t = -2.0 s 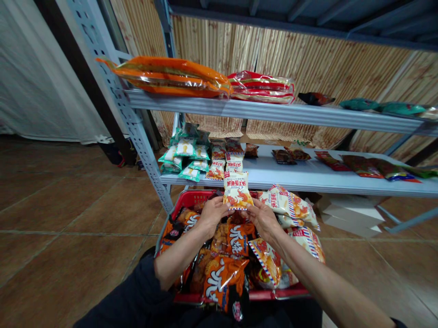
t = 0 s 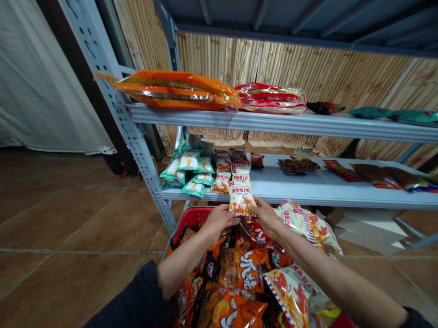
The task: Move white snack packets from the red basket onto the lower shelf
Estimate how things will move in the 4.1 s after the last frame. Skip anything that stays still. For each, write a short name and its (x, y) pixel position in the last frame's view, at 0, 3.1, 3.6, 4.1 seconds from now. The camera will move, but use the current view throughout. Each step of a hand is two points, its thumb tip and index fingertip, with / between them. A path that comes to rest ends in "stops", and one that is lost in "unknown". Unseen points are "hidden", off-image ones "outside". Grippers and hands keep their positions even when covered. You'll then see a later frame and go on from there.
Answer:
white snack packet with striped edges: (242, 200) (222, 151) stops
left hand: (238, 212)/(239, 209) (223, 196)/(222, 192) (224, 196)/(223, 193) (230, 199)/(231, 196)
right hand: (248, 204)/(248, 197) (230, 150)/(229, 148) (229, 151)/(229, 149) unknown

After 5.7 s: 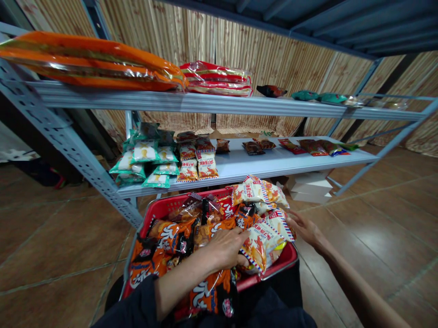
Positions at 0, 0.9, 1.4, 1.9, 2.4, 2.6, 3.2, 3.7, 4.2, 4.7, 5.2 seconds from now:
white snack packet with striped edges: (260, 244) (268, 237) (262, 225) (232, 198) (224, 197) (221, 199) (220, 210) (211, 208) (207, 202) stops
left hand: (247, 265)/(253, 237) (267, 258)/(258, 227) (255, 232)/(251, 208) (229, 207)/(215, 188) (210, 202)/(208, 196) (210, 210)/(212, 208) (200, 201)/(205, 200) (194, 190)/(194, 192) (190, 187)/(190, 189) (186, 182)/(187, 184) (187, 182)/(187, 184)
right hand: (289, 219)/(288, 212) (296, 219)/(291, 225) unknown

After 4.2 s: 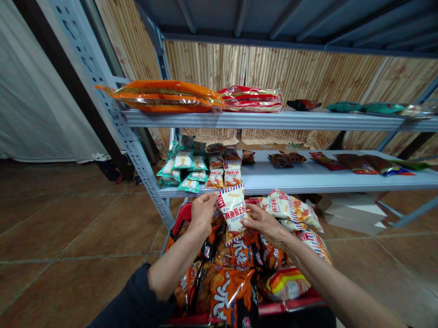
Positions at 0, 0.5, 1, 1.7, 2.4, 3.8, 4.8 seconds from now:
left hand: (219, 194)/(220, 196) (217, 189)/(217, 191) (217, 190)/(217, 191) (223, 194)/(224, 194) (228, 206)/(230, 202) (228, 210)/(229, 205) (228, 213)/(218, 198)
right hand: (245, 221)/(242, 207) (247, 226)/(244, 219) (247, 227)/(244, 221) (246, 224)/(245, 219) (242, 221)/(242, 218) (245, 215)/(239, 213) (247, 213)/(242, 209)

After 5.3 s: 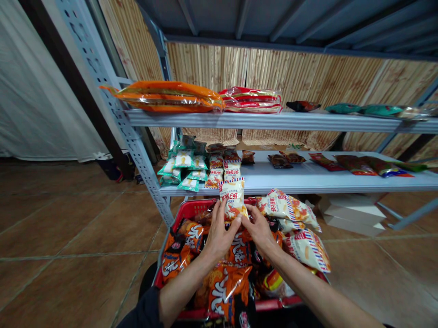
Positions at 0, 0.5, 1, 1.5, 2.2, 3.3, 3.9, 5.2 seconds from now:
white snack packet with striped edges: (233, 200) (231, 197) (231, 211) (232, 212) (233, 211) (232, 204) (233, 198) (234, 209)
left hand: (237, 219)/(226, 200) (238, 218)/(230, 201) (225, 230)/(230, 210) (224, 226)/(231, 220) (224, 225)/(231, 220) (224, 220)/(233, 218) (229, 219)/(235, 218) (224, 221)/(226, 218)
right hand: (242, 214)/(242, 206) (237, 224)/(240, 205) (249, 202)/(250, 189) (248, 193)/(247, 192) (246, 189)/(247, 187) (248, 190)/(247, 188) (247, 218)/(245, 209) (247, 212)/(242, 203)

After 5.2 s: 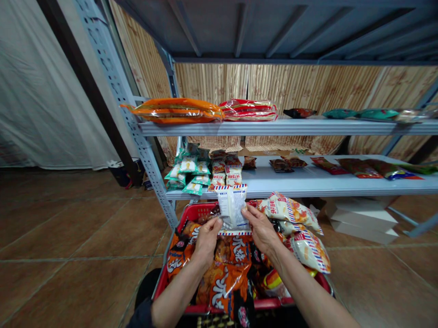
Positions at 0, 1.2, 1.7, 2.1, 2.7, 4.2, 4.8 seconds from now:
white snack packet with striped edges: (233, 209) (236, 212) (233, 212) (230, 208) (233, 200) (235, 197) (235, 181)
left hand: (224, 220)/(227, 218) (232, 222)/(231, 213) (228, 222)/(229, 213) (226, 217)/(224, 210) (227, 215)/(229, 207) (232, 203)/(231, 200) (234, 186)/(232, 184)
right hand: (245, 211)/(241, 203) (247, 200)/(243, 198) (247, 201)/(242, 197) (244, 207)/(244, 201) (229, 226)/(231, 209) (243, 204)/(244, 193) (241, 186)/(245, 176)

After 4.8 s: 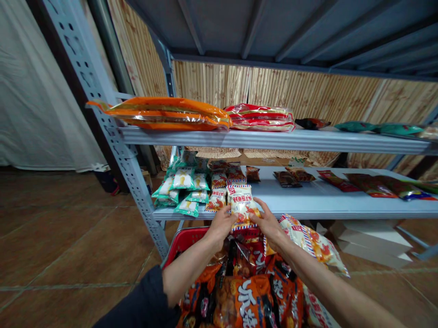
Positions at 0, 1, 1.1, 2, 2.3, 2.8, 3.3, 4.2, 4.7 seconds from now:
white snack packet with striped edges: (242, 206) (235, 165) stops
left hand: (242, 215)/(238, 208) (226, 178)/(229, 172) (226, 178)/(228, 171) (228, 180)/(232, 175) (244, 214)/(249, 203) (242, 209)/(244, 193) (240, 209)/(241, 193) (228, 196)/(226, 184) (228, 194)/(224, 183)

